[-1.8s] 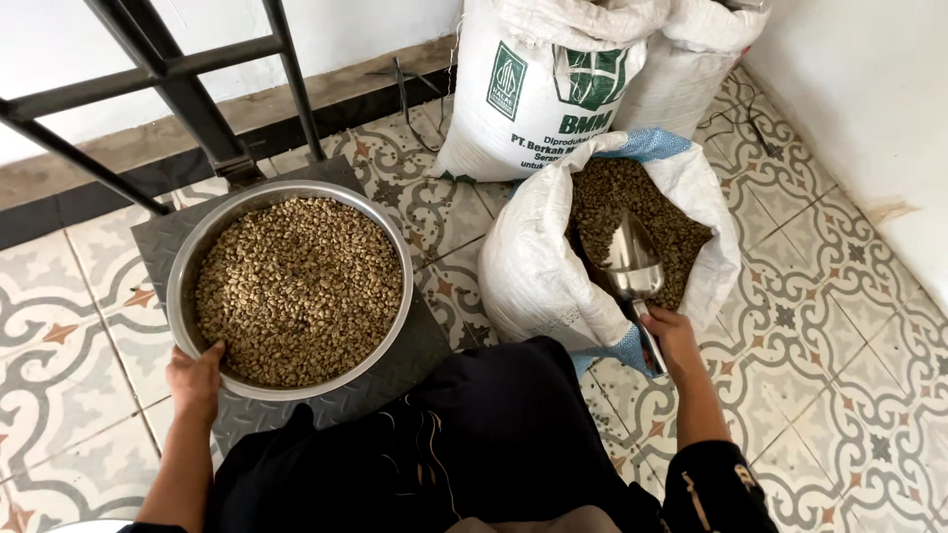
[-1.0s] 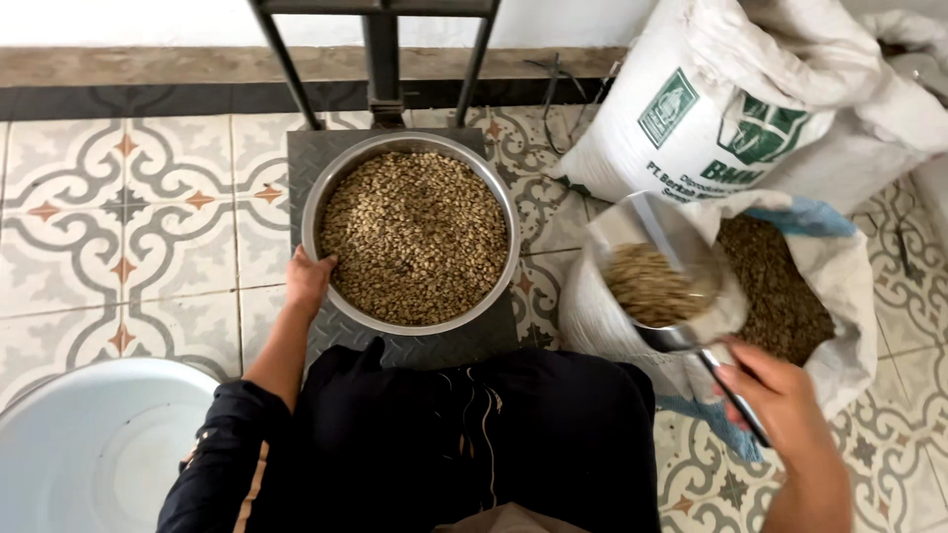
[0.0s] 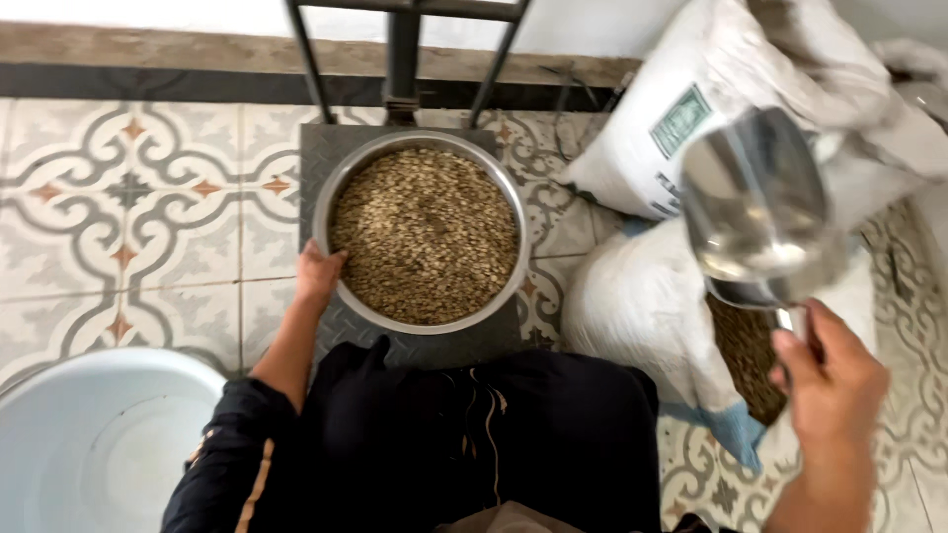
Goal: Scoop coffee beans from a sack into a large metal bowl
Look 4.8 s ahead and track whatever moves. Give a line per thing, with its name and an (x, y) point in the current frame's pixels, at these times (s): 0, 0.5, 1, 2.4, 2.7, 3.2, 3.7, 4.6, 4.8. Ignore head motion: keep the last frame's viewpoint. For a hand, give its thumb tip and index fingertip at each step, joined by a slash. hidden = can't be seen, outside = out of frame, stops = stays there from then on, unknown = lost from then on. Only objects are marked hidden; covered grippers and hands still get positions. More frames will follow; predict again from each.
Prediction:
metal scoop: (760, 225) (799, 393) (762, 359) (445, 237) (496, 182) (874, 353) (790, 355) (796, 389) (765, 372)
left hand: (345, 254)/(330, 247) (341, 251)/(313, 255) (346, 255)/(321, 257) (339, 234)/(326, 239) (341, 230)/(326, 233) (338, 234)/(324, 249) stops
right hand: (771, 329)/(788, 295) (844, 463)/(831, 473) (756, 419)/(742, 420) (505, 273)/(508, 254) (565, 253)/(572, 208) (942, 410)/(942, 430) (814, 400)/(803, 418) (839, 451)/(834, 463) (791, 441)/(777, 449)

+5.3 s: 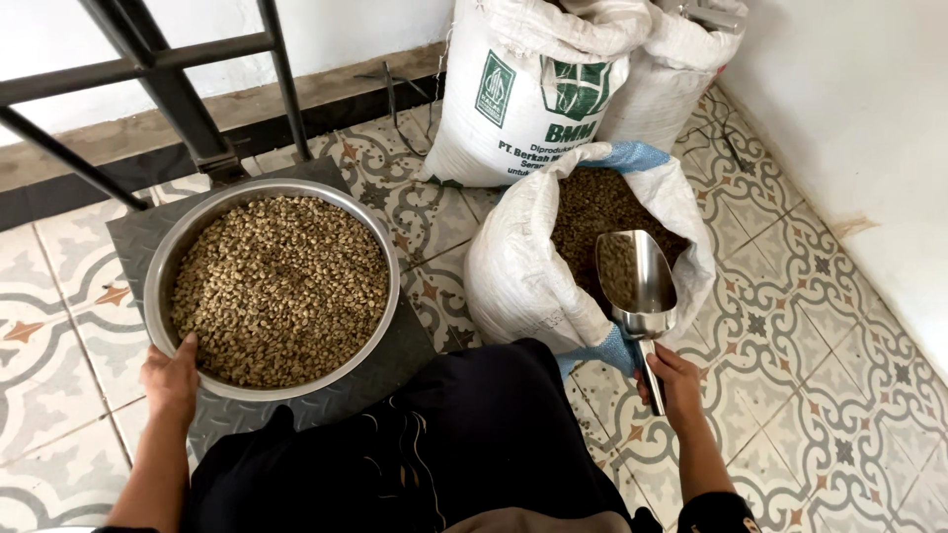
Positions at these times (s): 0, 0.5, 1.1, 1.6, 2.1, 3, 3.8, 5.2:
metal scoop: (638, 287) (562, 232) (272, 253) (496, 169) (645, 304) (651, 267) (347, 236) (619, 286)
right hand: (648, 356)/(639, 349) (602, 307)/(594, 299) (343, 283)/(345, 259) (522, 267)/(520, 241) (689, 353)/(692, 371) (665, 337)/(667, 321) (407, 270)/(405, 243) (635, 340)/(623, 342)

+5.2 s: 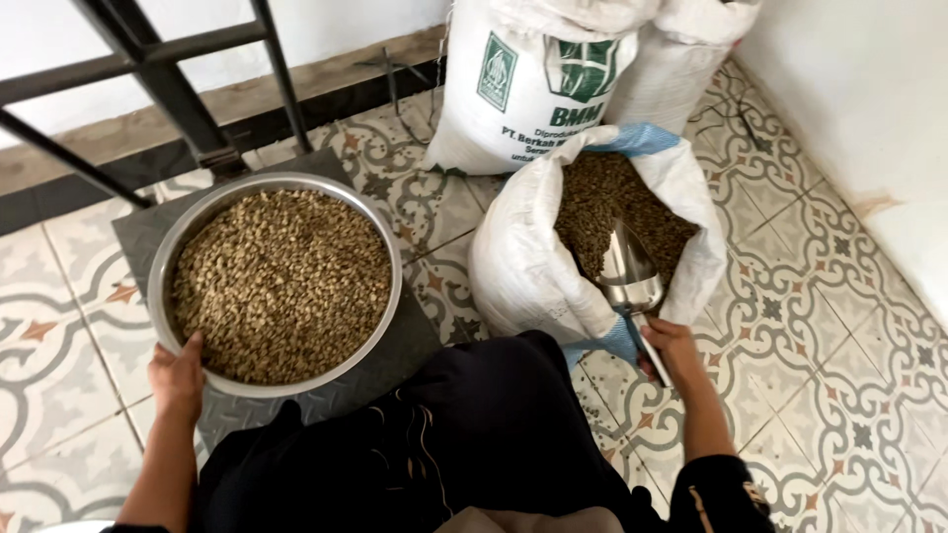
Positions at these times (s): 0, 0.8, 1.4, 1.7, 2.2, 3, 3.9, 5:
metal scoop: (628, 275) (528, 257) (356, 195) (490, 160) (642, 289) (649, 263) (326, 264) (620, 271)
right hand: (646, 331)/(634, 333) (600, 311)/(592, 281) (423, 232)/(419, 203) (538, 250)/(539, 207) (690, 335)/(691, 357) (669, 339)/(662, 325) (407, 300)/(398, 264) (641, 323)/(634, 338)

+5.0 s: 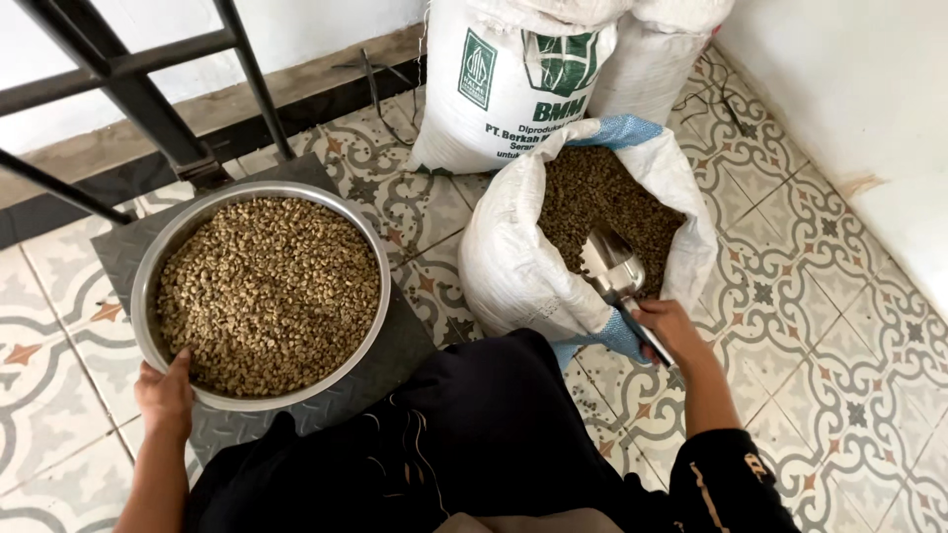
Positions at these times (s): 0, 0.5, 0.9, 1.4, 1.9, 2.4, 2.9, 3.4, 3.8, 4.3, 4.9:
metal scoop: (612, 266) (632, 253) (476, 273) (273, 279) (547, 188) (617, 273) (618, 263) (554, 233) (326, 259) (346, 195) (625, 288)
left hand: (184, 348)/(174, 364) (184, 350)/(174, 362) (182, 343)/(176, 354) (178, 342)/(173, 349) (183, 344)/(176, 355) (183, 343)/(172, 358) (183, 347)/(174, 360) (188, 341)/(175, 346) (189, 341)/(179, 345) (181, 342)/(175, 348) (187, 343)/(178, 360)
right hand: (635, 318)/(629, 333) (661, 333)/(656, 315) (556, 310)/(548, 282) (346, 302)/(346, 277) (591, 281)/(594, 240) (657, 319)/(654, 338) (637, 330)/(626, 325) (618, 300)/(616, 276) (402, 287)/(396, 265) (422, 259)/(417, 218) (669, 333)/(672, 353)

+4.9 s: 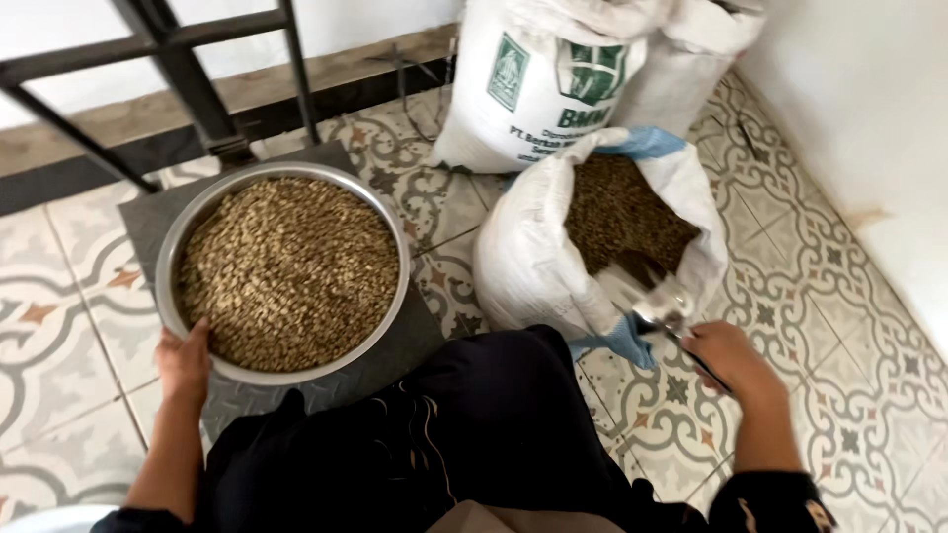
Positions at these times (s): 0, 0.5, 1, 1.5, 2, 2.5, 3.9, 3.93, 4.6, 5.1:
metal scoop: (646, 293) (631, 271) (635, 223) (338, 225) (398, 155) (680, 267) (605, 219) (593, 218) (356, 277) (283, 211)
left hand: (208, 317)/(197, 333) (207, 322)/(194, 333) (207, 316)/(201, 332) (207, 311)/(196, 315) (209, 312)/(196, 312) (213, 338)/(210, 304) (214, 314)/(204, 330) (213, 314)/(203, 329) (200, 309)/(184, 306) (202, 307)/(189, 310)
right hand: (687, 340)/(689, 359) (640, 334)/(633, 322) (670, 307)/(669, 282) (409, 260)/(404, 229) (470, 224)/(468, 177) (730, 312)/(736, 332) (654, 299)/(650, 264) (644, 296)/(639, 262) (431, 298)/(427, 270) (367, 248)/(358, 209)

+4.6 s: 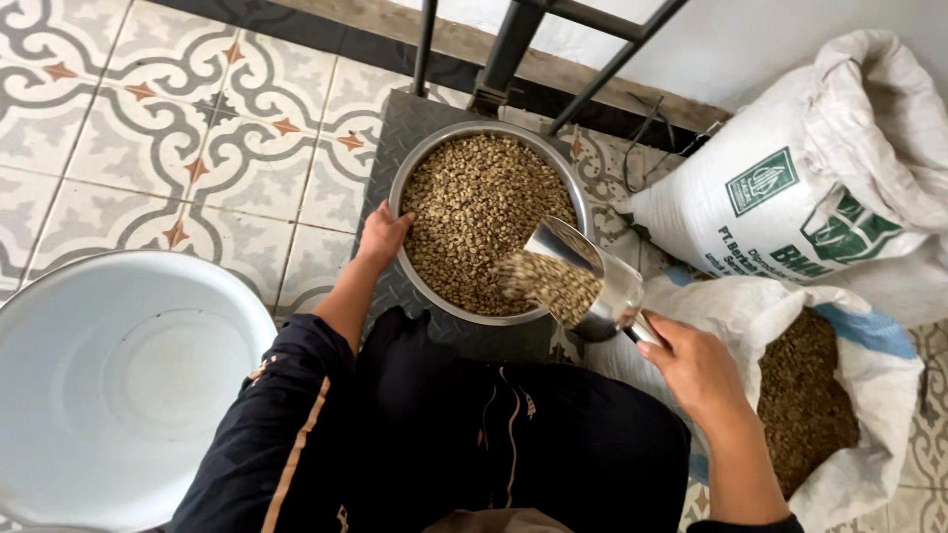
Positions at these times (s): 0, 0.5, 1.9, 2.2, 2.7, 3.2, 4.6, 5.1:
metal scoop: (581, 281) (569, 194) (785, 438) (798, 435) (836, 397) (629, 292) (802, 456) (782, 438)
left hand: (412, 212)/(399, 200) (418, 213)/(402, 207) (401, 224)/(383, 229) (402, 220)/(380, 225) (409, 219)/(393, 216) (411, 221)/(400, 219) (403, 219)/(384, 222) (405, 220)/(386, 225)
right hand: (639, 344)/(643, 317) (615, 267)/(626, 232) (767, 493)/(751, 501) (761, 497)/(749, 493) (841, 497)/(832, 482) (675, 346)/(678, 332) (827, 519)/outside (767, 489)/(745, 494)

